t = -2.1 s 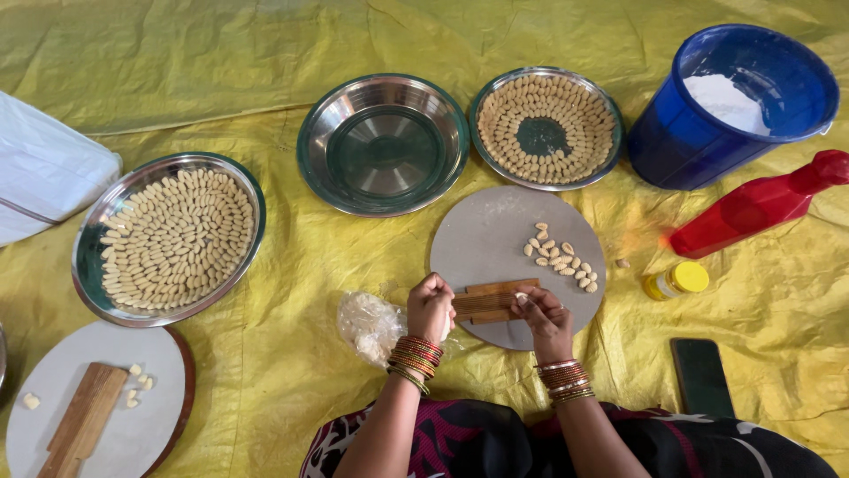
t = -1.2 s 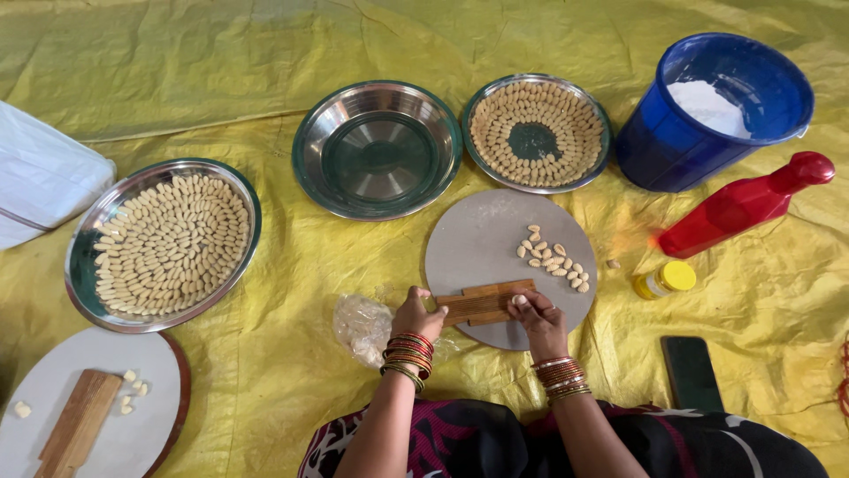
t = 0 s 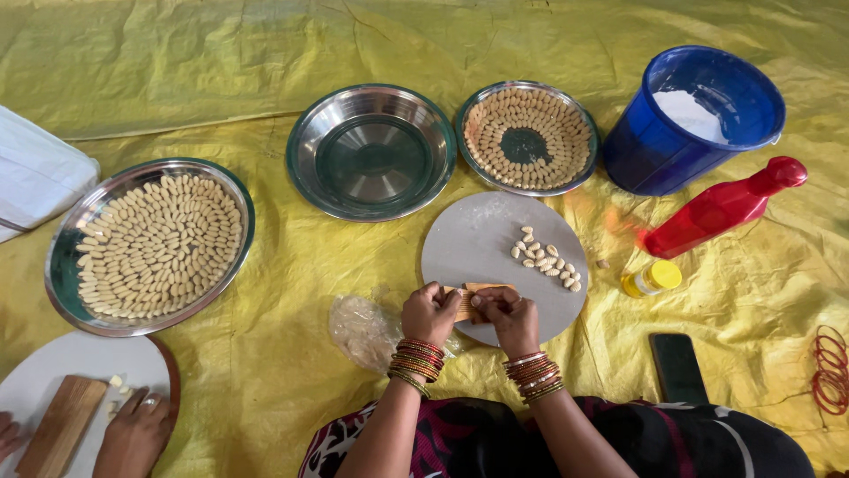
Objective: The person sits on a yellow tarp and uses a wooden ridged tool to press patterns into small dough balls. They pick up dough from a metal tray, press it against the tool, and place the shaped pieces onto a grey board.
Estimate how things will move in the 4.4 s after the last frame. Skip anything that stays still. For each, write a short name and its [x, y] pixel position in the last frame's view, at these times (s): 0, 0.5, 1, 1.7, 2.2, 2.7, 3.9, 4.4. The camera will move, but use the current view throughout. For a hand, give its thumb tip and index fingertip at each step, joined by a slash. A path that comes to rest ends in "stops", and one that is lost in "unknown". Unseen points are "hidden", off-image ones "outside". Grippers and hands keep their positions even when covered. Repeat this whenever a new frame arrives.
wooden ridged tool: [478, 301] [474, 302] [476, 304] [474, 302] [474, 304] [489, 305] [506, 297] [506, 297]
small dough piece: [476, 300] [480, 301] [487, 301] [490, 300] [495, 306] hidden hidden hidden
left hand: [459, 293]/[445, 307] [456, 293]/[446, 309] [457, 294]/[447, 310] [457, 291]/[442, 307] [448, 293]/[437, 307] [448, 297]/[429, 293] [490, 308]/[493, 285] [471, 298]/[464, 278]
right hand: [478, 300]/[478, 297] [485, 302]/[485, 297] [494, 300]/[496, 302] [490, 303]/[491, 296] [495, 309]/[495, 299] [539, 267]/[537, 256] [486, 323]/[483, 319] [485, 304]/[479, 294]

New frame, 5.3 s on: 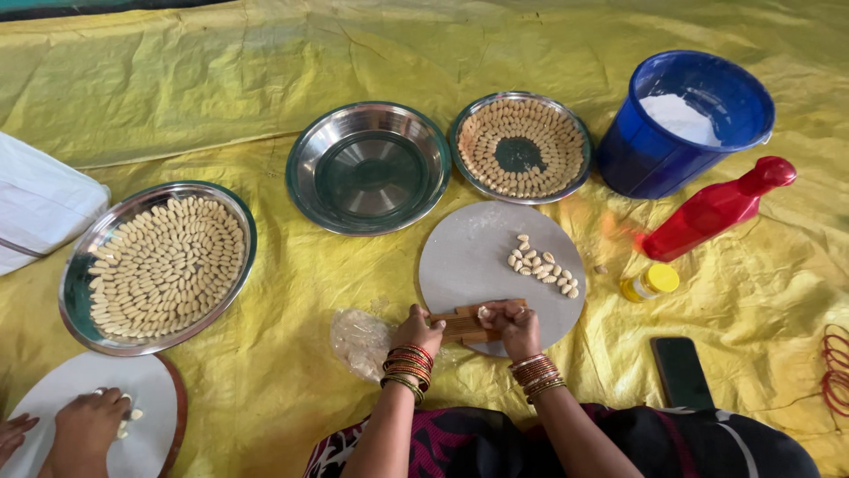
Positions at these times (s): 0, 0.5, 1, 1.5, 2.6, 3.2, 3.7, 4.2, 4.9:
small dough piece: [484, 312] [504, 303] [510, 301] [515, 308] [499, 309] [509, 310] stops
left hand: [441, 321]/[425, 319] [456, 306]/[439, 322] [455, 308]/[437, 324] [453, 307]/[436, 320] [447, 303]/[433, 317] stops
right hand: [497, 304]/[489, 303] [506, 302]/[503, 297] [512, 301]/[507, 294] [525, 298]/[521, 296] [504, 310]/[504, 308] [517, 312]/[517, 308] [524, 304]/[519, 304] [519, 304]/[519, 303] [522, 312]/[524, 310]

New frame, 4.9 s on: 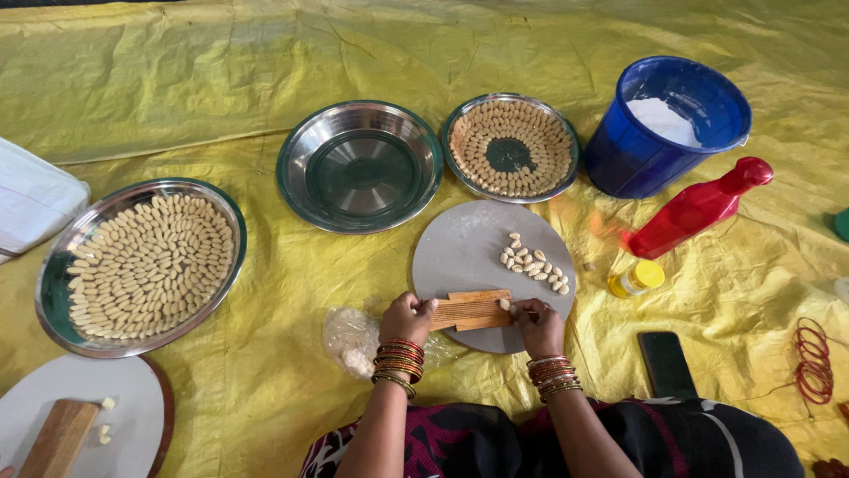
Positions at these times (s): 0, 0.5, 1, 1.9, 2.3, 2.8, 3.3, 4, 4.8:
small dough piece: hidden hidden hidden hidden hidden hidden [484, 311] [501, 308] [522, 305]
lump of dough: hidden hidden hidden [445, 338] [455, 344] [458, 333] [458, 339] [434, 324] [421, 317]
left hand: [436, 301]/[423, 316] [431, 305]/[415, 317] [430, 306]/[415, 318] [450, 295]/[449, 308] [466, 311]/[452, 301] [470, 305]/[450, 291] [469, 319]/[454, 290] [456, 295]/[436, 285] [432, 319]/[414, 298]
right hand: [514, 310]/[516, 309] [510, 312]/[512, 307] [510, 309]/[513, 307] [492, 304]/[475, 292] [455, 339]/[456, 334] [469, 318]/[467, 313] [491, 312]/[492, 303] [502, 307]/[499, 304] [530, 302]/[526, 296]

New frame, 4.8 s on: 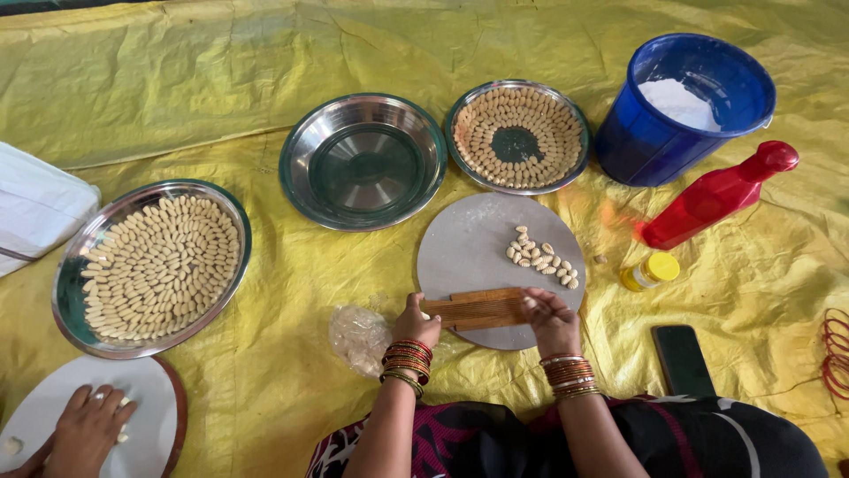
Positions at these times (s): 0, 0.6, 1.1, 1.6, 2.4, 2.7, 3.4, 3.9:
small dough piece: [529, 303] [508, 307] [479, 307] [485, 308] [494, 306] [488, 303] [495, 312] [537, 258]
left hand: [437, 317]/[419, 296] [455, 303]/[435, 308] [453, 303]/[430, 309] [451, 303]/[426, 311] [449, 304]/[427, 309] [449, 304]/[427, 311] [446, 305]/[423, 309] [439, 302]/[421, 310]
right hand: [537, 299]/[534, 293] [516, 304]/[511, 296] [482, 307]/[482, 303] [489, 307]/[491, 303] [507, 306]/[506, 306] [493, 306]/[496, 294] [492, 314]/[499, 308] [542, 265]/[543, 257]

